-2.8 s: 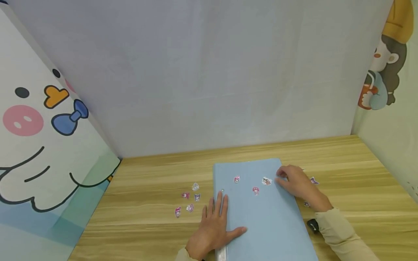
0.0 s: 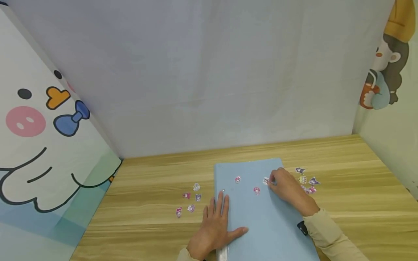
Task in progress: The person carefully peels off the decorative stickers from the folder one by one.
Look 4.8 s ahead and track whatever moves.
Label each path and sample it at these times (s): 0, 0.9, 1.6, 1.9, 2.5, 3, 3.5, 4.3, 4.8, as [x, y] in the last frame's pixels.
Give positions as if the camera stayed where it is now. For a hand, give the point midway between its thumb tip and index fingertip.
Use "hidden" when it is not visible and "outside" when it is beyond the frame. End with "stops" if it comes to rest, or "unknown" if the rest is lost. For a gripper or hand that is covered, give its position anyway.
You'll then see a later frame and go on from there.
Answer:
white oblong cartoon sticker: [266, 181] [267, 182] [272, 179] [278, 178] [291, 173] [301, 172] [311, 172] stops
right hand: [264, 181] [264, 179] [267, 174] [273, 174] [287, 170] [295, 168] [305, 167] [308, 168] [297, 170]

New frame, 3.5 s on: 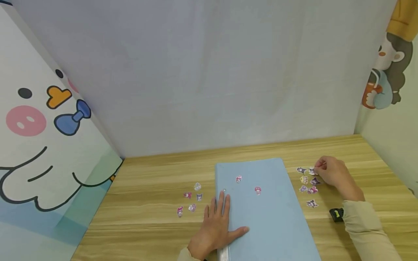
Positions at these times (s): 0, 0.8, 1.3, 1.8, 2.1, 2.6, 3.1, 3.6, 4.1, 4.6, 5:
right hand: [307, 167] [310, 168] [298, 170] [284, 171] [275, 174] [263, 181] [255, 187] stops

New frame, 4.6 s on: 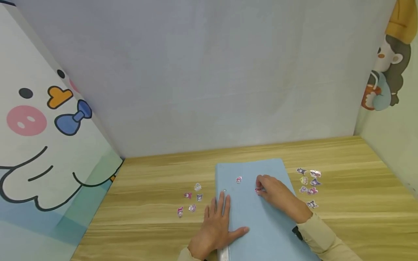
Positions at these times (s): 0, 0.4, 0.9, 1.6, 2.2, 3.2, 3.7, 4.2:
round pink cartoon sticker: [258, 191] [258, 191] [263, 187] [274, 183] [290, 180] [322, 179] hidden hidden
right hand: [252, 188] [253, 185] [258, 182] [269, 177] [284, 174] [314, 174] unknown

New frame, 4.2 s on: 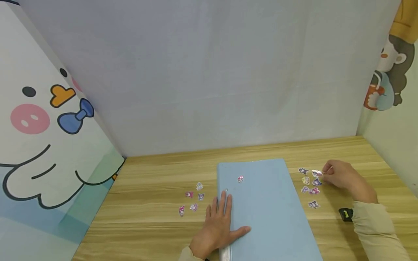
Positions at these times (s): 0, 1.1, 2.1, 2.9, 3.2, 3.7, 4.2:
right hand: [315, 173] [282, 170] [257, 178] [241, 179] [239, 177] stops

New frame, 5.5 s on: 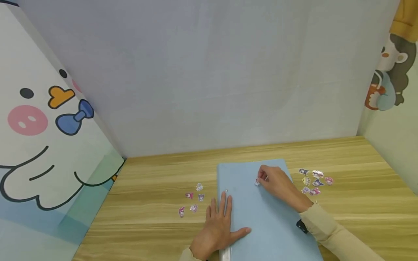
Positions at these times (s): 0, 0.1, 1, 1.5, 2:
small pink and white cartoon sticker: [257, 182] [259, 182] [288, 190] [312, 195] [326, 197]
right hand: [253, 176] [255, 177] [282, 185] [305, 189] [318, 190]

